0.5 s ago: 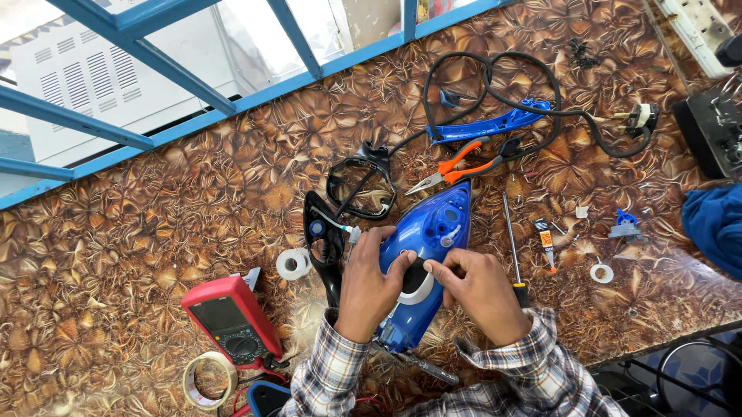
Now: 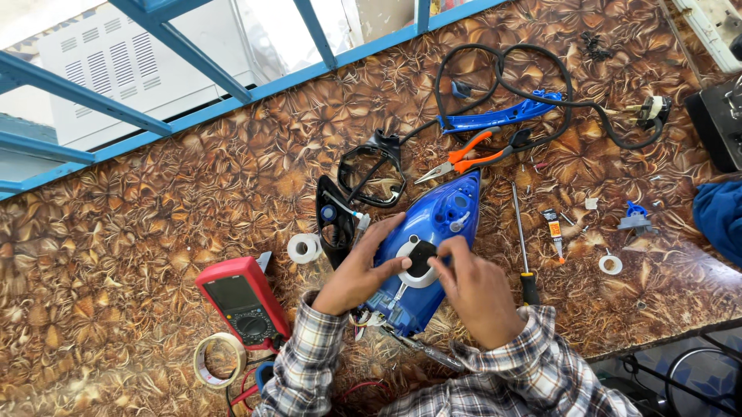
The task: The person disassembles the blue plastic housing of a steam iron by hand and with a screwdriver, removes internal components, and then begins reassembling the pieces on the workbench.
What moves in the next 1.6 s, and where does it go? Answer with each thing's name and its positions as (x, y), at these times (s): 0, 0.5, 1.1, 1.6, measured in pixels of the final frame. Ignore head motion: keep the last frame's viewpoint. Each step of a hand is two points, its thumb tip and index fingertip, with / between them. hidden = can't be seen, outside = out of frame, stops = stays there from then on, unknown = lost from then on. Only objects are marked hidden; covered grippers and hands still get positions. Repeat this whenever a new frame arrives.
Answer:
left hand: (413, 264)/(405, 213) (409, 259)/(403, 216) (399, 271)/(401, 248) (406, 303)/(414, 258)
right hand: (434, 258)/(442, 266) (418, 281)/(434, 279) (424, 299)/(440, 244) (419, 291)/(434, 249)

